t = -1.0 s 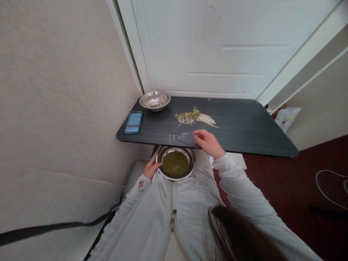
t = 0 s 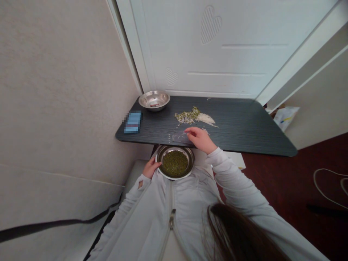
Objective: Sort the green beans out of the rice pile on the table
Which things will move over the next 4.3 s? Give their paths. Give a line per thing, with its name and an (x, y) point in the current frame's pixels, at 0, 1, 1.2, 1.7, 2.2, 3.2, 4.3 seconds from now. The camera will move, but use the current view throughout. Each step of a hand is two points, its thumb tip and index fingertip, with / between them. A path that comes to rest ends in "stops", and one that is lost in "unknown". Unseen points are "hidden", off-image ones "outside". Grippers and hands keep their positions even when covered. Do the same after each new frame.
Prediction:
clear semicircular plastic scraper: (181, 136) (175, 138) (174, 138) (180, 138) (183, 138) (185, 138) (207, 130)
right hand: (189, 135)/(184, 133) (182, 140)/(180, 138) (179, 141)/(178, 139) (185, 141)/(184, 137) (188, 141)/(187, 138) (189, 141)/(189, 138) (214, 129)/(213, 127)

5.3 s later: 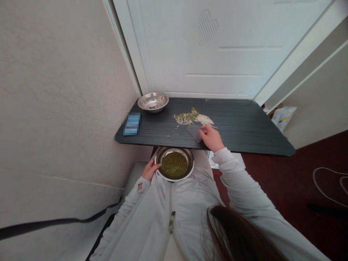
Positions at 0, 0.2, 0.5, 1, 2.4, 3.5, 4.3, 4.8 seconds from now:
clear semicircular plastic scraper: (195, 133) (202, 130) (205, 129) (184, 132) (182, 135) (181, 134) (175, 136) (177, 131)
right hand: (201, 132)/(200, 130) (208, 131)/(208, 129) (211, 129)/(211, 127) (192, 130)/(189, 128) (189, 132)/(186, 131) (188, 132)/(185, 130) (182, 133)/(179, 132) (186, 130)/(184, 127)

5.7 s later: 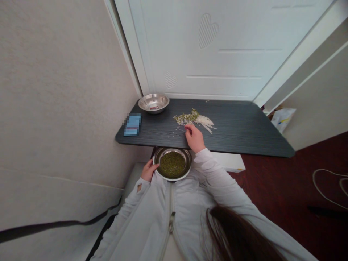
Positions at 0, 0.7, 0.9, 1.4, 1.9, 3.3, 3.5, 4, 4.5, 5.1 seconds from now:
clear semicircular plastic scraper: (181, 128) (182, 127) (181, 129) (182, 130) (168, 134) (208, 125) (210, 122) (216, 131) (212, 117) (203, 116)
left hand: (159, 164)/(158, 158) (159, 164)/(158, 160) (159, 164)/(158, 159) (160, 164)/(158, 159) (160, 164)/(159, 159) (160, 163)/(159, 159) (160, 163)/(159, 159) (160, 162)/(159, 158) (162, 161)/(161, 157) (166, 161)/(165, 156)
right hand: (189, 131)/(184, 127) (190, 130)/(185, 125) (189, 131)/(184, 127) (189, 132)/(186, 128) (175, 135)/(175, 133) (214, 125)/(214, 124) (215, 122)/(216, 121) (223, 134)/(222, 133) (221, 116)/(220, 116) (210, 117)/(209, 116)

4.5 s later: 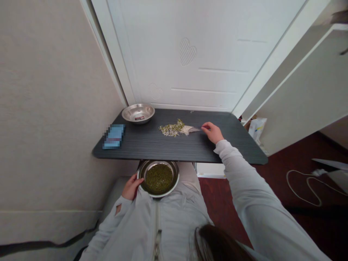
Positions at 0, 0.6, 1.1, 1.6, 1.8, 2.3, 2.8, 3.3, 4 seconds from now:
clear semicircular plastic scraper: (195, 129) (186, 128) (179, 128) (173, 136) (176, 134) (171, 138) (168, 141) stops
right hand: (203, 128)/(202, 128) (193, 129)/(192, 128) (185, 127)/(184, 127) (179, 134)/(178, 132) (181, 132)/(180, 130) (176, 136)/(175, 135) (174, 139)/(173, 138) stops

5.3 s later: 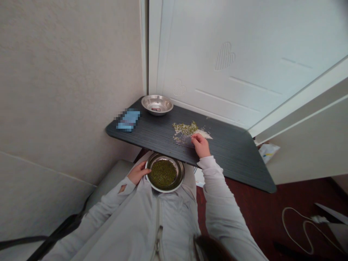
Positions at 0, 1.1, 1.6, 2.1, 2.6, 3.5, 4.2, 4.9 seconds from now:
clear semicircular plastic scraper: (186, 139) (182, 144) (179, 150) (176, 152) (183, 141) (172, 146) (187, 135) (183, 139)
right hand: (193, 139)/(191, 139) (189, 142)/(188, 143) (185, 147)/(184, 147) (183, 150)/(182, 151) (190, 141)/(189, 142) (180, 143)/(178, 144) (194, 134)/(193, 136) (192, 138)/(191, 139)

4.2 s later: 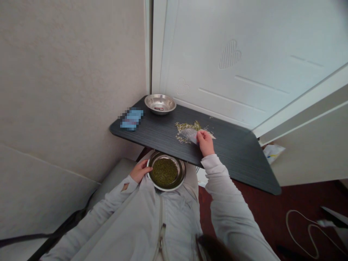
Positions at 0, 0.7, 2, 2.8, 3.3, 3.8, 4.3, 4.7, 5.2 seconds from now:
steel bowl of green mung beans: (166, 171) (167, 170) (181, 175) (172, 178) (182, 181) (183, 169) (181, 176) stops
clear semicircular plastic scraper: (190, 135) (186, 138) (196, 152) (197, 152) (198, 151) (200, 151) (201, 156) (198, 158) (199, 155)
left hand: (153, 168)/(153, 161) (154, 167)/(154, 160) (168, 171)/(169, 166) (160, 166)/(158, 166) (168, 171)/(174, 163) (170, 170)/(173, 163) stops
right hand: (198, 134)/(196, 136) (195, 138)/(194, 139) (205, 151)/(204, 152) (206, 150)/(205, 150) (208, 149)/(206, 149) (209, 149)/(208, 150) (208, 154)/(208, 155) (205, 156)/(204, 156) (207, 153)/(206, 153)

